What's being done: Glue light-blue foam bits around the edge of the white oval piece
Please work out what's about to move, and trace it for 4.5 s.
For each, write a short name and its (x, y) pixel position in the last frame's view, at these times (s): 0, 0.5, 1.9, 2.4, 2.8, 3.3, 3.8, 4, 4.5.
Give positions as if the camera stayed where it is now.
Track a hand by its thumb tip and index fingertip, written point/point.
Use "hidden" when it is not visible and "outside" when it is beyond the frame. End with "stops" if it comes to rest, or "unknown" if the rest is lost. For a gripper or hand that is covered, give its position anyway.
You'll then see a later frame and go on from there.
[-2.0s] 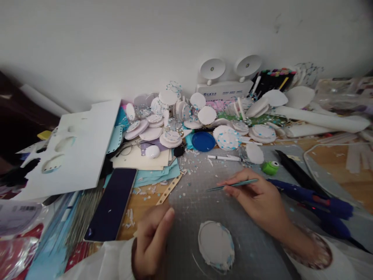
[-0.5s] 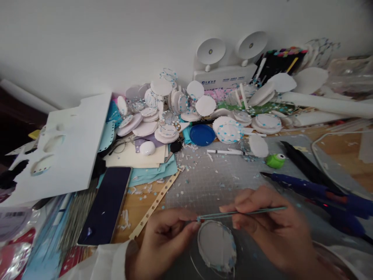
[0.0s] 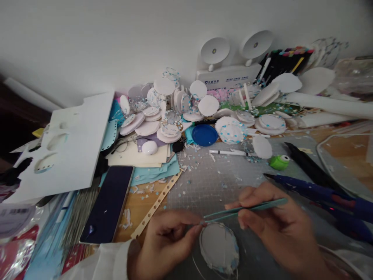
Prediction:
teal tweezers: (245, 210) (243, 209) (191, 266) (183, 264) (186, 263) (189, 252) stops
blue hot glue gun: (331, 201) (331, 201) (331, 201) (331, 206) (298, 200) (255, 192) (250, 198) stops
light-blue foam bit: (203, 221) (204, 223) (184, 210) (191, 208) (196, 215) (198, 217) (200, 221) stops
left hand: (201, 225)/(206, 229) (202, 225)/(208, 232) (191, 230)/(199, 252) (193, 225)/(190, 249) (199, 234)/(192, 259) (205, 236)/(190, 262) (207, 238)/(188, 264) stops

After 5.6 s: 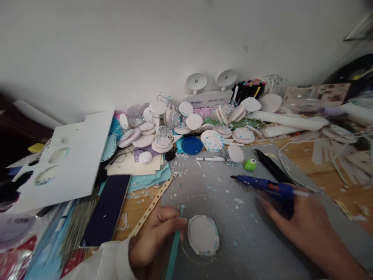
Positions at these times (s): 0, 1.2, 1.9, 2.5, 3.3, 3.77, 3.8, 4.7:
teal tweezers: (175, 245) (233, 177) (233, 177) (236, 191) (234, 195) (231, 190) (230, 190) (220, 191)
white oval piece with blue-dotted rim: (203, 235) (203, 235) (200, 228) (195, 213) (196, 211) (196, 212) (196, 211) (197, 217)
light-blue foam bit: (183, 206) (202, 176) (203, 183) (204, 199) (204, 202) hidden hidden hidden
left hand: (185, 218)/(180, 240) (199, 274)/(187, 214) (204, 248)/(198, 206) (185, 228)/(192, 203) (187, 228)/(195, 205) (188, 228)/(193, 207) (188, 228)/(193, 206) (190, 232)/(192, 209)

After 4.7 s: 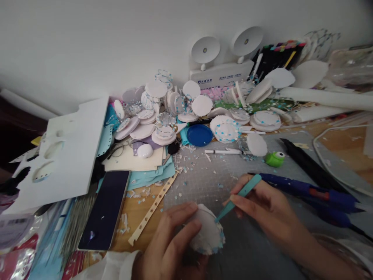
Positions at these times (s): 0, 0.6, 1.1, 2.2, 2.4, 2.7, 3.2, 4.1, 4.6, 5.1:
teal tweezers: (238, 198) (235, 197) (257, 199) (261, 212) (267, 218) (249, 199) (214, 197) (242, 209) (265, 219) (245, 236)
white oval piece with blue-dotted rim: (206, 230) (209, 244) (205, 235) (205, 227) (206, 226) (207, 232) (211, 241) (209, 238) (199, 230) (199, 230)
light-blue foam bit: hidden hidden hidden hidden hidden hidden (181, 203) (197, 204) (208, 205) (193, 223)
left hand: (198, 243)/(200, 222) (207, 258)/(201, 228) (198, 250)/(196, 219) (197, 240)/(201, 218) (196, 239)/(198, 215) (201, 247)/(199, 217) (217, 269)/(214, 216) (209, 262)/(208, 211) (197, 244)/(192, 212) (189, 222)/(195, 227)
right hand: (227, 194)/(233, 199) (228, 195)/(230, 195) (243, 197)/(245, 196) (243, 212)/(241, 216) (245, 211)/(243, 212) (240, 199)/(241, 197) (205, 197)/(207, 200) unknown

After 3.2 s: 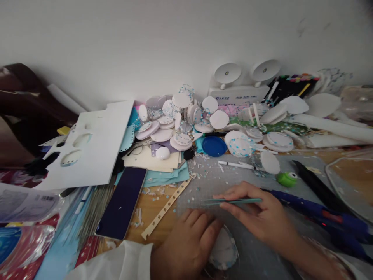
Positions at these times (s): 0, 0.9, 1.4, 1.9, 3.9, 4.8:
teal tweezers: (231, 201) (261, 214) (283, 225) (263, 239) (197, 247) (199, 249)
blue hot glue gun: (323, 215) (323, 215) (323, 215) (323, 215) (323, 215) (286, 198)
white oval piece with blue-dotted rim: (222, 247) (220, 244) (213, 233) stops
light-blue foam bit: (199, 203) (216, 205) (227, 207) (211, 221) (193, 207) (206, 213)
left hand: (227, 276)/(226, 223) (218, 268)/(221, 217) (216, 240)/(211, 212) (206, 221)/(213, 226) (201, 221)/(197, 247) (208, 224)/(198, 245)

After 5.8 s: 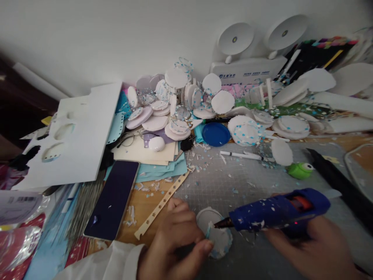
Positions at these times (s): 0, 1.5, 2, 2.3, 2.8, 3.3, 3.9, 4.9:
teal tweezers: (202, 255) (202, 262) outside outside (262, 278) (324, 223) (307, 244) (304, 245)
blue hot glue gun: (281, 212) hidden hidden (354, 211) stops
white oval piece with blue-dotted rim: (214, 233) (214, 233) (214, 233) (214, 233) (214, 230) (215, 228) (223, 236) (223, 236)
light-blue foam bit: (210, 225) (208, 224) (208, 225) (219, 227) (234, 211) (247, 197) (241, 222) hidden
left hand: (214, 238)/(197, 261) (214, 238)/(194, 260) (225, 250)/(212, 269) (233, 242)/outside (246, 236)/outside (214, 253)/(216, 208) (222, 267)/(212, 211) (218, 264)/(209, 213)

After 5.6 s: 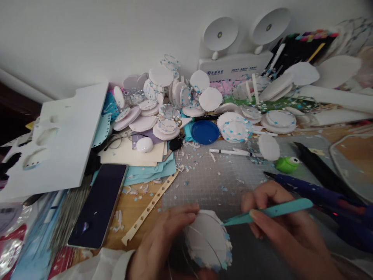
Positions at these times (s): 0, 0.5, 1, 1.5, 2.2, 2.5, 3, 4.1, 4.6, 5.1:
teal tweezers: (267, 213) (261, 214) (260, 203) (286, 198) (293, 212) (280, 227) (243, 229) (215, 249) (175, 271) (173, 278)
white oval piece with blue-dotted rim: (209, 240) (210, 244) (208, 244) (197, 219) (202, 233) stops
light-blue foam bit: hidden hidden hidden (242, 183) (227, 192) (211, 216) (190, 236) (190, 213) (175, 215) (185, 218)
left hand: (208, 270)/(194, 218) (211, 276)/(194, 221) outside/(189, 212) (198, 246)/(192, 193) outside/(199, 200) (189, 237)/(194, 223) (191, 239)/(194, 243) (189, 261)/(202, 247) (178, 246)/(182, 270) (186, 249)/(177, 267)
right hand: (248, 204)/(261, 216) (249, 212)/(255, 221) (255, 195)/(253, 209) (259, 190)/(254, 190) (266, 205)/(268, 209) (250, 221)/(256, 230) (226, 230)/(234, 230) (232, 272)/(226, 274) unknown

